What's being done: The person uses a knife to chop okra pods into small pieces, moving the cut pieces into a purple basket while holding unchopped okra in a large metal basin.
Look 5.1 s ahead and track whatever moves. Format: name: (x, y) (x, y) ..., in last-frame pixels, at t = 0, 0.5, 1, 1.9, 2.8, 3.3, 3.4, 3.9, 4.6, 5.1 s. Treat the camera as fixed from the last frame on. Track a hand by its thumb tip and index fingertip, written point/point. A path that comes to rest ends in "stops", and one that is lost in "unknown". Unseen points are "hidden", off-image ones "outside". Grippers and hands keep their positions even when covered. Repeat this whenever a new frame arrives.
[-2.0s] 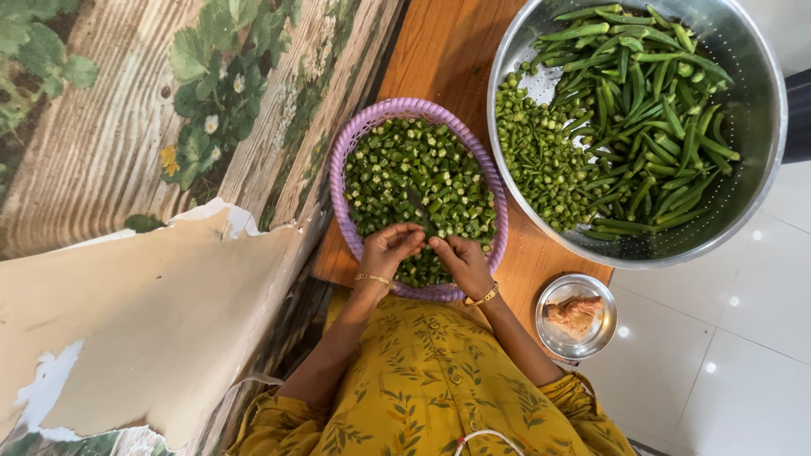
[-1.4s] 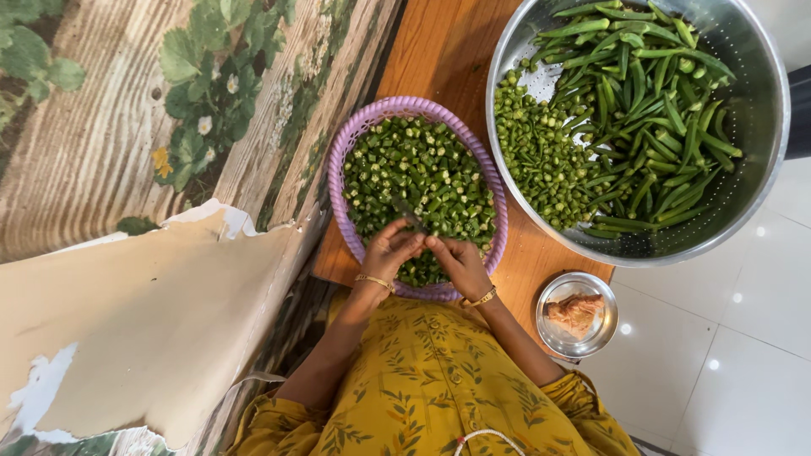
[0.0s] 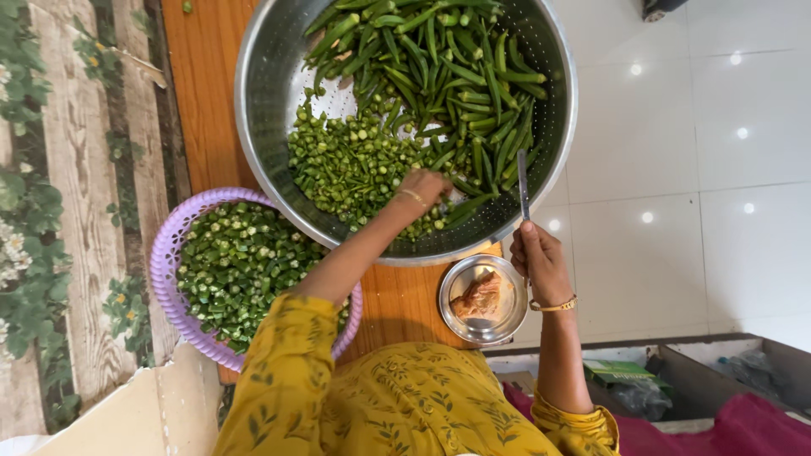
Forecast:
small kitchen knife: (525, 203) (414, 168) (395, 181) (350, 209) (248, 297) (256, 302) (259, 293) (291, 319) (556, 205) (455, 175)
okra pod: (464, 186) (405, 199) (400, 232) (346, 228) (274, 308) (274, 314) (275, 315) hidden hidden hidden
okra pod: hidden hidden hidden hidden hidden hidden hidden hidden (483, 194) (424, 190)
left hand: (441, 196)/(441, 195) (412, 221)/(400, 190) (388, 232)/(399, 211) (332, 243)/(340, 225) (262, 324)/(267, 310) (262, 328)/(269, 314) (262, 328)/(269, 314) (239, 319)/(236, 314) (477, 204)/(481, 189) (410, 190)/(402, 180)
right hand: (529, 223)/(520, 247) (412, 202)/(415, 212) (392, 217)/(404, 222) (362, 237)/(376, 245) (263, 336)/(272, 320) (269, 332)/(298, 323) (270, 334)/(300, 320) (293, 302)/(327, 327) (562, 224)/(547, 249) (456, 207)/(450, 219)

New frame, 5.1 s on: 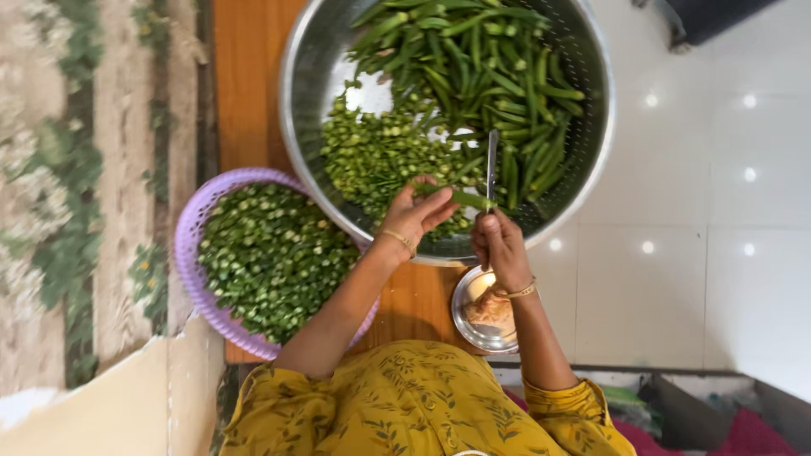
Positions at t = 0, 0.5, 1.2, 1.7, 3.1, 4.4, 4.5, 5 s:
small kitchen knife: (490, 185) (366, 217) (295, 265) (294, 278) (571, 214) (418, 181) (402, 169) (308, 260)
okra pod: (456, 196) (354, 246) (299, 292) (299, 294) hidden hidden hidden hidden
okra pod: hidden hidden hidden hidden hidden (385, 199) (369, 206) (311, 291)
left hand: (444, 194)/(436, 183) (350, 248)/(346, 240) (290, 304)/(294, 288) (292, 303)/(295, 290) (459, 166)/(462, 164) (392, 205)/(394, 183) (373, 212)/(375, 191) (298, 314)/(297, 296)
right hand: (487, 216)/(478, 227) (369, 249)/(371, 254) (306, 292)/(322, 301) (310, 295)/(339, 307) (576, 236)/(555, 261) (420, 190)/(431, 214) (412, 192)/(415, 212) (323, 279)/(355, 289)

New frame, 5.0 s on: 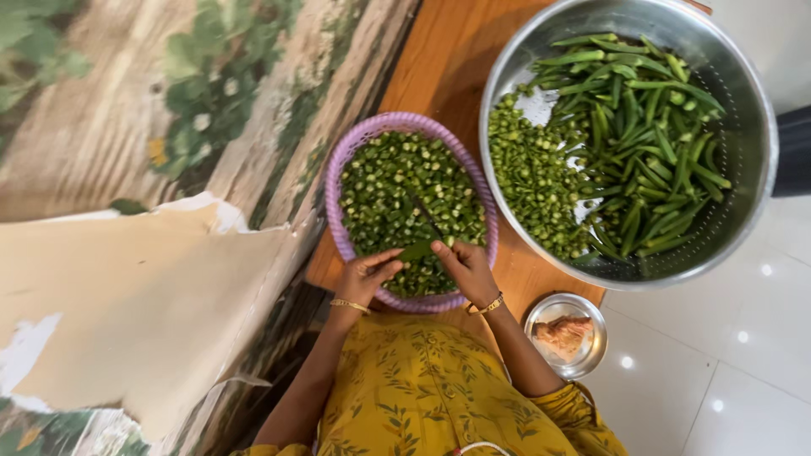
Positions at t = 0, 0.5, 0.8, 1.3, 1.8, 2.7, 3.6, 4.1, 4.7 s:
small kitchen knife: (432, 224) (404, 230) (405, 228) (424, 224) (426, 224) (407, 237) (631, 266) (677, 313) (619, 205)
okra pod: (417, 251) (396, 250) (398, 249) (405, 248) (407, 248) (412, 250) hidden hidden hidden
left hand: (398, 264)/(400, 248) (384, 261)/(386, 247) (389, 260)/(389, 246) (394, 258)/(394, 244) (395, 258)/(397, 243) (407, 255)/(407, 245) (511, 187)/(533, 175) (562, 208)/(567, 191) (574, 214)/(583, 190)
right hand: (438, 246)/(455, 270) (417, 249)/(430, 272) (412, 247)/(430, 270) (420, 251)/(423, 262) (422, 250)/(431, 269) (420, 258)/(428, 282) (611, 288)/(600, 293) (654, 329)/(642, 340) (606, 229)/(600, 245)

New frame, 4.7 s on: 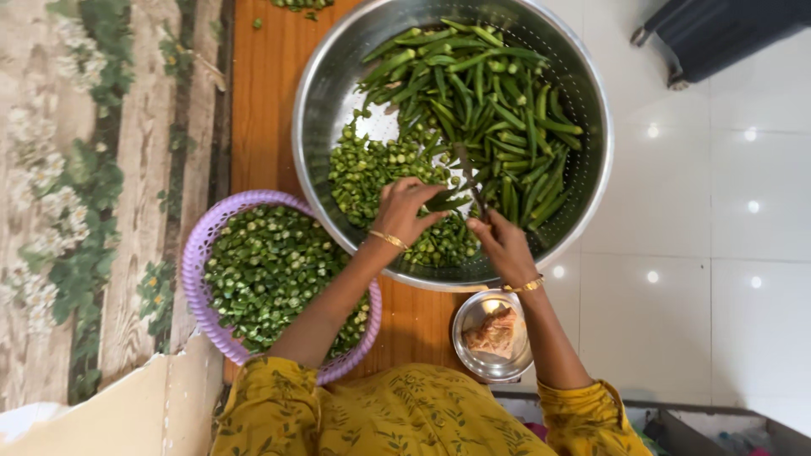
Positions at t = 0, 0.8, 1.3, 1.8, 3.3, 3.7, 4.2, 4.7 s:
small kitchen knife: (475, 191) (457, 175) (447, 179) (376, 225) (284, 309) (301, 292) (358, 230) (424, 188)
okra pod: (445, 201) (404, 186) (422, 205) (366, 252) (294, 326) (304, 313) (360, 258) (433, 203)
left hand: (445, 217)/(443, 190) (401, 185)/(405, 178) (407, 207)/(413, 197) (348, 257)/(356, 245) (289, 325)/(295, 312) (288, 318)/(295, 306) (342, 266)/(348, 253) (418, 207)/(418, 195)
right hand: (473, 221)/(481, 235) (447, 208)/(465, 213) (454, 203)/(454, 227) (385, 256)/(388, 264) (304, 320)/(323, 331) (311, 326)/(326, 328) (361, 266)/(368, 272) (436, 213)/(456, 232)

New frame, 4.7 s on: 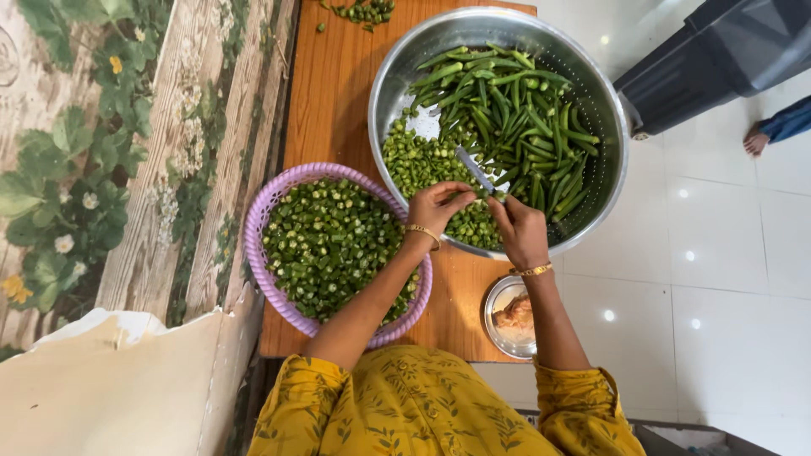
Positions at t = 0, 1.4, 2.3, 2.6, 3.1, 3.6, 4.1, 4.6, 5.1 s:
small kitchen knife: (482, 179) (363, 257) (627, 258) (619, 232) (534, 184) (478, 209) (389, 258) (382, 257) (369, 276)
okra pod: hidden hidden hidden (528, 183) (505, 208) (457, 240) (375, 283) stops
left hand: (472, 197)/(470, 187) (325, 277)/(319, 259) (514, 189)/(524, 176) (517, 182)/(516, 178) (480, 212)/(486, 205) (437, 245)/(442, 234) (363, 295)/(362, 282) (363, 296)/(364, 282) (369, 296)/(370, 283)
right hand: (492, 202)/(506, 221) (356, 271)/(372, 279) (617, 272)/(621, 284) (606, 256)/(606, 267) (540, 204)/(532, 224) (483, 235)/(475, 247) (392, 277)/(410, 292) (387, 287)/(398, 298) (382, 291)/(403, 307)

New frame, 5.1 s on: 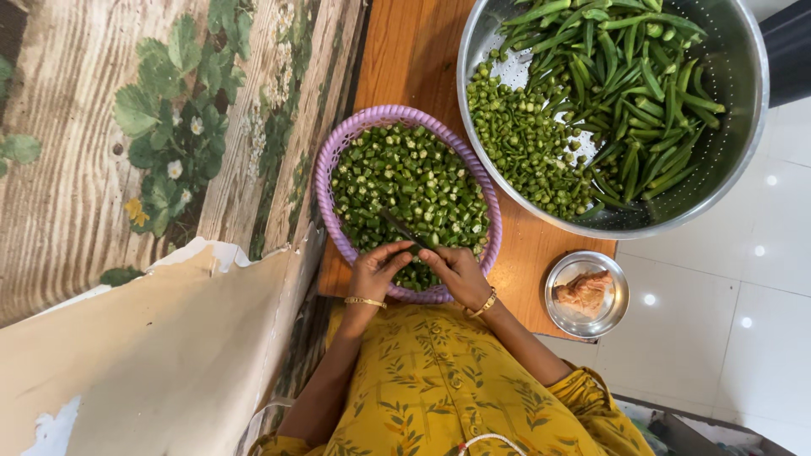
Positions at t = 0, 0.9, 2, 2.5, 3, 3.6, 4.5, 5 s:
small kitchen knife: (411, 236) (408, 233) (441, 231) (734, 250) (693, 219) (628, 165) (612, 151) (605, 164)
okra pod: hidden hidden hidden (599, 210) (619, 203) (611, 191) (569, 155) (571, 167)
left hand: (408, 256)/(410, 243) (413, 253)/(410, 240) (389, 228)/(384, 220) (578, 199)/(588, 198) (610, 215)/(624, 191) (612, 198)/(624, 169) (571, 156)/(573, 153) (569, 169)/(569, 162)
right hand: (423, 253)/(441, 273) (426, 251)/(447, 276) (441, 257)/(462, 256) (696, 263)/(697, 282) (667, 236)/(664, 247) (615, 192)/(610, 196) (621, 179)/(603, 198) (610, 181)/(601, 210)

